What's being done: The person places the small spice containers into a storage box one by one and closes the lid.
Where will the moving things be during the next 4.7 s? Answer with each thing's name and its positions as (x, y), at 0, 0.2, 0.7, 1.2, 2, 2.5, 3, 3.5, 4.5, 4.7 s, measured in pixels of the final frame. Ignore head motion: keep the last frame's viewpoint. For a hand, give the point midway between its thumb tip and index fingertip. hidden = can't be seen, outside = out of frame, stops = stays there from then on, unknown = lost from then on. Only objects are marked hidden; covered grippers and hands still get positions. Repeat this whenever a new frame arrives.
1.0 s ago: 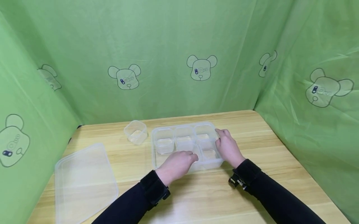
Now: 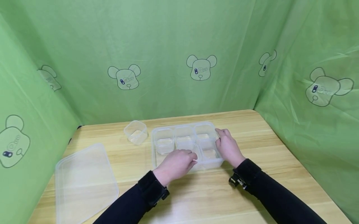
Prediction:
left hand: (203, 161) (201, 159) (190, 152) (176, 142) (156, 131) (154, 129) (155, 131) (152, 133) (149, 135) (149, 136)

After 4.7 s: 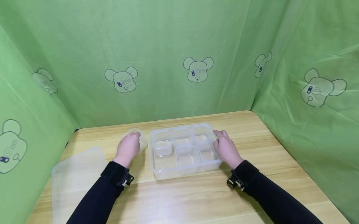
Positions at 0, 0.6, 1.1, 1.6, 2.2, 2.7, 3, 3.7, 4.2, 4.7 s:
small clear spice container: (134, 139) (135, 139) (134, 136) (139, 134) (146, 135) (153, 138) (157, 141) (161, 151) (162, 155) (162, 156)
left hand: (147, 138) (148, 136) (147, 134) (154, 134) (161, 136) (168, 141) (170, 143) (174, 150) (175, 153) (174, 154)

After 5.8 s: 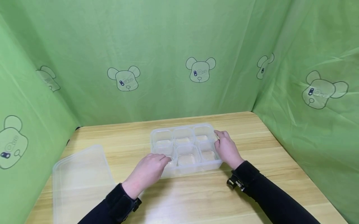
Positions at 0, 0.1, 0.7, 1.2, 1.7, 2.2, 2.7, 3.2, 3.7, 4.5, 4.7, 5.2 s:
left hand: (176, 160) (176, 161) (177, 162) (177, 162) (177, 163) (177, 164) (177, 165) (177, 166) (173, 163) (137, 150) (123, 151) (97, 160)

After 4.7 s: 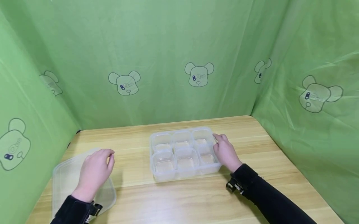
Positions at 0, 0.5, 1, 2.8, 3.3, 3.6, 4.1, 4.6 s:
translucent rectangular box lid: (83, 187) (83, 187) (83, 187) hidden hidden (100, 174) (105, 163) (109, 150)
left hand: (123, 153) (97, 162) (77, 173) unknown

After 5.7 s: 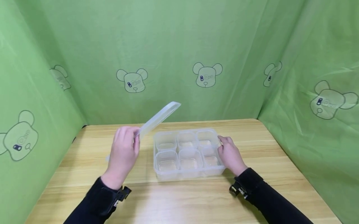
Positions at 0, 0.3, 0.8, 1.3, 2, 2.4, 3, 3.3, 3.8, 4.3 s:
translucent rectangular box lid: (147, 128) (157, 129) (168, 137) (176, 141) (180, 145) (180, 146) stops
left hand: (147, 132) (161, 132) (177, 142) (187, 152) (194, 162) (195, 164) (195, 165) (195, 165) (195, 165) (186, 163)

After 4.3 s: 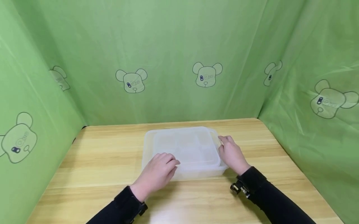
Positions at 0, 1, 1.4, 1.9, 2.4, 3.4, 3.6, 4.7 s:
translucent rectangular box lid: (181, 148) (181, 148) (182, 148) (182, 148) (185, 147) (189, 147) stops
left hand: (186, 164) (154, 148) (154, 150) (155, 149) (159, 147) (164, 148) stops
right hand: (229, 140) (221, 141) (222, 141) (223, 141) (227, 139) (232, 139) stops

